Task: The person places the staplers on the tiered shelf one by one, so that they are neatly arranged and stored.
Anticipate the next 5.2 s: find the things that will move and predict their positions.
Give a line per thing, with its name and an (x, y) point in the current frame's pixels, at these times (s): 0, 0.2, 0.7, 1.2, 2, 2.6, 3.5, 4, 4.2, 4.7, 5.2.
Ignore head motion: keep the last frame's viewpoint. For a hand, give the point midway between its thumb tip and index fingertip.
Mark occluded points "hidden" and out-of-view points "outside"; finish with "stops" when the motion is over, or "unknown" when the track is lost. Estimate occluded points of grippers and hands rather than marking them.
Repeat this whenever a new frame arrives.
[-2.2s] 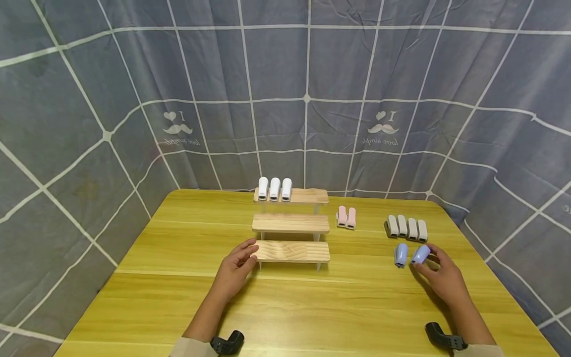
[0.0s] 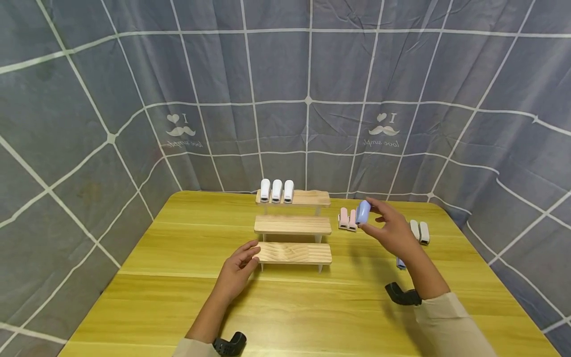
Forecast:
blue mini stapler: (363, 212) (357, 210) (341, 203) (325, 195) (308, 188) (301, 191) stops
right hand: (360, 211) (354, 209) (338, 201) (323, 193) (304, 187) (297, 189) (297, 190) (305, 188) (315, 190) (352, 199) (378, 212)

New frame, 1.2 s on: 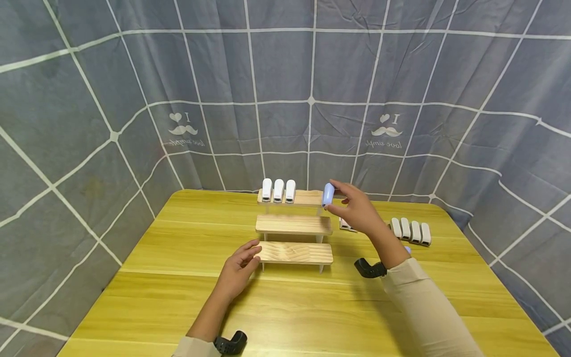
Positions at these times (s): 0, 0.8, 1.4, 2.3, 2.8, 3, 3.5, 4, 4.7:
blue mini stapler: (327, 195) (310, 189) (303, 191) stops
right hand: (325, 193) (306, 187) (299, 189) (299, 190) (307, 189) (317, 190) (354, 199) (380, 213) (402, 240)

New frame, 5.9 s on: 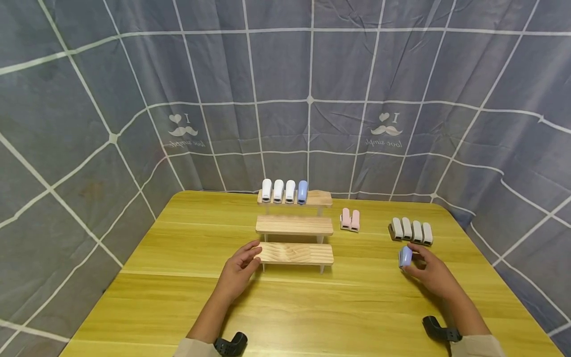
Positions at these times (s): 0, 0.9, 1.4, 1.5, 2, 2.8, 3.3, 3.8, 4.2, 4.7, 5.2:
blue mini stapler: (405, 258) (405, 257) (403, 252) (401, 251) (391, 242) (373, 225) (363, 217) (351, 208) (337, 203) (327, 195) (318, 193)
right hand: (403, 258) (403, 257) (400, 252) (399, 250) (389, 241) (371, 223) (361, 214) (348, 206) (334, 202) (323, 195) (315, 192)

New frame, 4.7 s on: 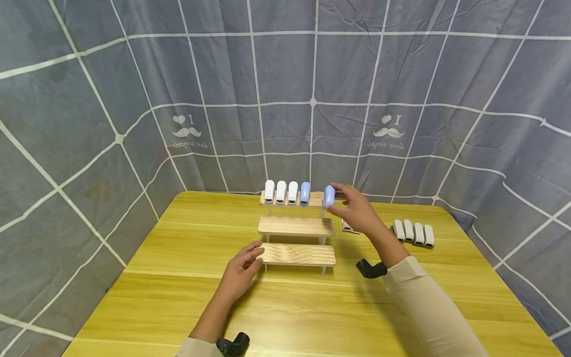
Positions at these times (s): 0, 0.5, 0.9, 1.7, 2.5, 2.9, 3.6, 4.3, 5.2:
blue mini stapler: (329, 196) (320, 194) stops
right hand: (326, 196) (317, 193) (313, 193) (313, 192) (331, 195) (351, 209) (355, 217) stops

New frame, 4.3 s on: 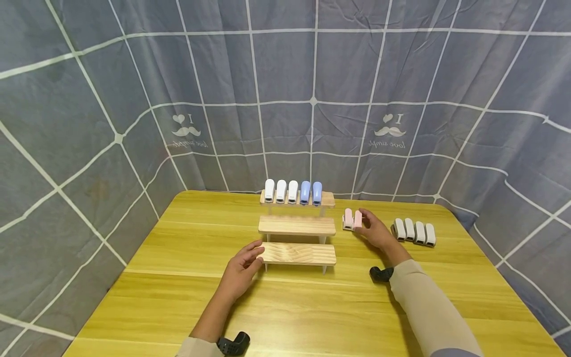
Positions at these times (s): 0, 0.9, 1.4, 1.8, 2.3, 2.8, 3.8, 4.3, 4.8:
pink mini stapler: (358, 220) (358, 221) (359, 220) (360, 216) (355, 213) (342, 216) (295, 219) (282, 220) (270, 220)
right hand: (355, 218) (354, 219) (356, 219) (357, 215) (351, 211) (338, 215) (290, 217) (276, 219) (265, 219)

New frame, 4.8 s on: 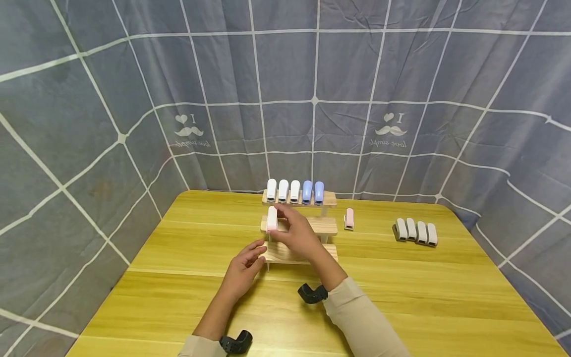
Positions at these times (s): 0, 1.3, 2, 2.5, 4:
right hand: (267, 218) (266, 218) (266, 217) (279, 217) (347, 213)

